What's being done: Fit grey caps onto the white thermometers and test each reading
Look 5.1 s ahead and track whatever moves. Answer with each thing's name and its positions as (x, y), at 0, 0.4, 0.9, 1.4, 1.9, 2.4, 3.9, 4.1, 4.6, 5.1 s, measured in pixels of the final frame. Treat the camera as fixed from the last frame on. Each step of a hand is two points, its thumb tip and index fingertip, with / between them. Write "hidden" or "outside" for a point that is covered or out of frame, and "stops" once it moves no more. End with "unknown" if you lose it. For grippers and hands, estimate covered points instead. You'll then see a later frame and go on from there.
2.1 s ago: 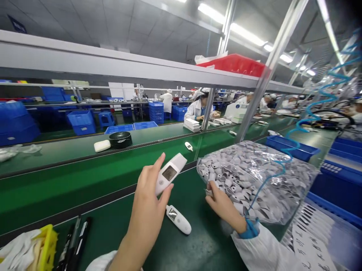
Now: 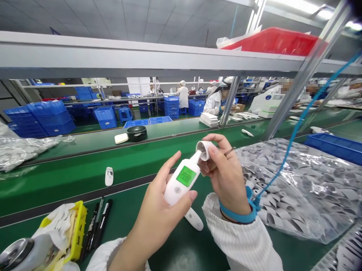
white thermometer: (183, 179) (189, 176) (189, 175) (190, 171) (164, 166) (165, 167) (175, 163) (173, 164) (137, 173) (155, 155)
grey plastic cap: hidden (200, 156) (200, 155) (197, 154) (162, 145) (167, 147) (176, 151) (174, 151) hidden (158, 144)
grey plastic cap: hidden hidden hidden hidden hidden hidden hidden hidden (232, 195) (221, 174)
metal tweezers: (229, 152) hidden hidden hidden (184, 160) (173, 168) (186, 162) (188, 166) (206, 152) (214, 146)
left hand: (198, 191)/(182, 155) (196, 187)/(182, 154) (194, 182)/(180, 157) (192, 180)/(180, 190) (159, 158)/(170, 163) (164, 162)/(170, 164) (171, 181)/(170, 144) (175, 178)/(172, 145) (172, 176)/(169, 146) (166, 166)/(165, 144)
right hand: (207, 142)/(205, 141) (196, 151)/(192, 147) (193, 153)/(186, 148) (191, 151)/(183, 146) (186, 155)/(185, 166) (173, 166)/(179, 178) (164, 174)/(173, 166) (170, 171)/(172, 160) (234, 199)/(235, 200) (215, 176)/(223, 174)

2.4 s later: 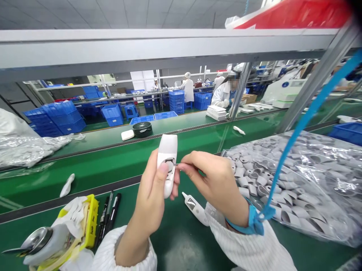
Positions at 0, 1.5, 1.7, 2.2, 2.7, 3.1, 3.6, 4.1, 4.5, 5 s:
white thermometer: (167, 164) (178, 160) (175, 162) hidden (157, 152) (142, 160) (136, 161) (103, 170) stops
white thermometer: (239, 130) (239, 130) (239, 130) (239, 130) (239, 130) (239, 130) (195, 129) (129, 141) (155, 153) (186, 170)
grey plastic cap: (169, 143) (179, 146) (176, 148) hidden (159, 139) (143, 155) (137, 157) (107, 163) stops
grey plastic cap: hidden hidden hidden (242, 192) (230, 170) hidden hidden hidden (205, 149) (223, 152)
metal tweezers: (178, 165) (191, 158) (194, 162) (214, 147) (223, 141) (227, 138) (209, 138) (184, 138) (220, 145) (251, 150)
left hand: (168, 159)/(175, 160) (176, 177)/(174, 139) (180, 175)/(176, 140) (177, 173)/(174, 141) (171, 162)/(169, 140) (147, 161)/(143, 159) (140, 163)/(136, 160) (164, 151)/(170, 158) (172, 155)/(173, 149) (199, 178)/(189, 154)
right hand: (178, 163)/(184, 175) (168, 171)/(178, 163) (174, 168)/(177, 156) (244, 195)/(245, 197) (223, 172)/(232, 170) (213, 134)/(212, 137) (200, 143)/(203, 141) (172, 141)/(175, 144) (203, 137)/(198, 142) (227, 133)/(215, 149)

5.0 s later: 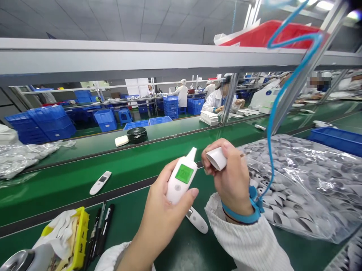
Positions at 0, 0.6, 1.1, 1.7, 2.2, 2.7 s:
white thermometer: (182, 178) (193, 183) (192, 180) (192, 181) (263, 226) (253, 253)
grey plastic cap: (216, 158) (200, 164) (197, 164) (194, 163) (252, 188) (330, 181)
metal tweezers: (242, 156) (221, 164) (216, 164) (211, 164) (273, 195) (317, 211)
left hand: (195, 184)/(185, 161) (202, 191)/(198, 169) (200, 188)/(198, 170) (199, 187)/(194, 166) (242, 221)/(236, 204) (252, 261)/(233, 224)
right hand: (219, 140)/(209, 155) (199, 147)/(194, 163) (195, 149)/(192, 163) (189, 150)/(191, 167) (230, 179)/(236, 192) (353, 148)/(337, 168)

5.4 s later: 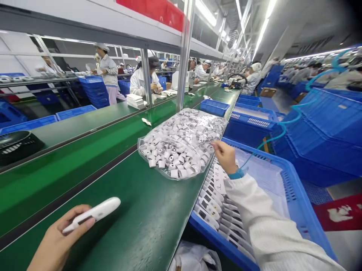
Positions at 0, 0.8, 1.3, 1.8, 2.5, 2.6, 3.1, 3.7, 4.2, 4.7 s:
white thermometer: (93, 215) outside outside outside (8, 224) (9, 226) (1, 218) outside outside outside
grey plastic cap: hidden (124, 151) outside (25, 158) outside outside (2, 182) outside outside outside
metal tweezers: hidden (142, 167) (38, 177) (72, 149) hidden hidden hidden (43, 174) outside outside
left hand: (97, 212)/(92, 208) outside outside/(15, 182) outside (47, 219)/outside (44, 217)/outside (51, 208)/(37, 228) outside outside outside/(2, 211)
right hand: (206, 147)/(206, 145) (125, 144)/(126, 150) outside/(31, 141) (20, 146)/(46, 142) outside outside outside (21, 147)/(33, 178) outside/(8, 230) outside

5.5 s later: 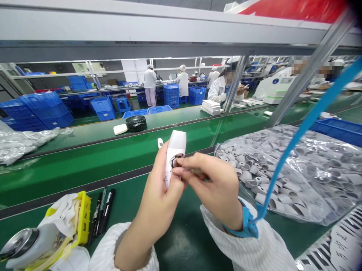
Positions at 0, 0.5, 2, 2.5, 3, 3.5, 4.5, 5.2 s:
white thermometer: (175, 157) (179, 158) (150, 152) stops
white thermometer: (160, 143) (160, 143) (133, 150) (128, 143) (150, 159) (184, 181) (189, 180) (198, 184)
grey plastic cap: (178, 140) (180, 142) (153, 147) stops
grey plastic cap: hidden hidden (219, 173) (213, 166) (219, 140) (204, 147) (198, 156) (200, 159)
metal tweezers: (192, 171) (194, 155) hidden hidden (243, 157) (236, 152) hidden (227, 172)
left hand: (181, 169)/(173, 141) (183, 166)/(177, 141) (137, 149)/(130, 148) (124, 137)/(124, 137) (150, 152)/(152, 144) (202, 187)/(178, 145) (201, 185)/(179, 143) (204, 189)/(180, 150)
right hand: (175, 163)/(179, 167) (173, 156)/(179, 146) (221, 172)/(218, 173) (213, 166)/(211, 165) (228, 128)/(210, 132) (209, 136)/(202, 139) (197, 148)/(186, 144) (200, 154)/(188, 150)

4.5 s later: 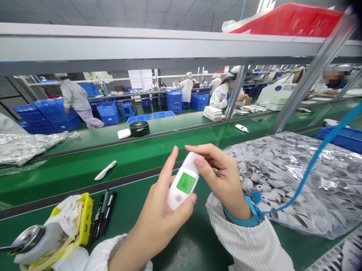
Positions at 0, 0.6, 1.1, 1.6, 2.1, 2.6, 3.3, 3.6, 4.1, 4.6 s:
white thermometer: (184, 184) (191, 187) (200, 187) (188, 181) (188, 179) (170, 171) (165, 165) (165, 167) (176, 178) (172, 171)
grey plastic cap: (193, 161) (194, 164) (203, 161) (194, 160) (193, 159) (178, 151) (168, 146) (168, 147) (184, 157) (176, 151)
metal tweezers: hidden (218, 177) hidden hidden hidden hidden (177, 164) (176, 168) (177, 177) (196, 203)
left hand: (196, 189)/(177, 149) (200, 193)/(178, 155) (196, 193)/(188, 156) (197, 189)/(187, 191) (196, 187)/(185, 193) (175, 164)/(175, 162) (166, 161)/(170, 152) (164, 161)/(170, 165) (177, 182)/(185, 177) (175, 177)/(172, 147)
right hand: (192, 154)/(183, 150) (195, 160)/(183, 155) (202, 152)/(192, 151) (195, 154)/(187, 153) (193, 152)/(186, 152) (196, 152)/(188, 165) (177, 164)/(187, 177) (173, 167)/(183, 180) (182, 167)/(174, 173) (181, 174)/(174, 171)

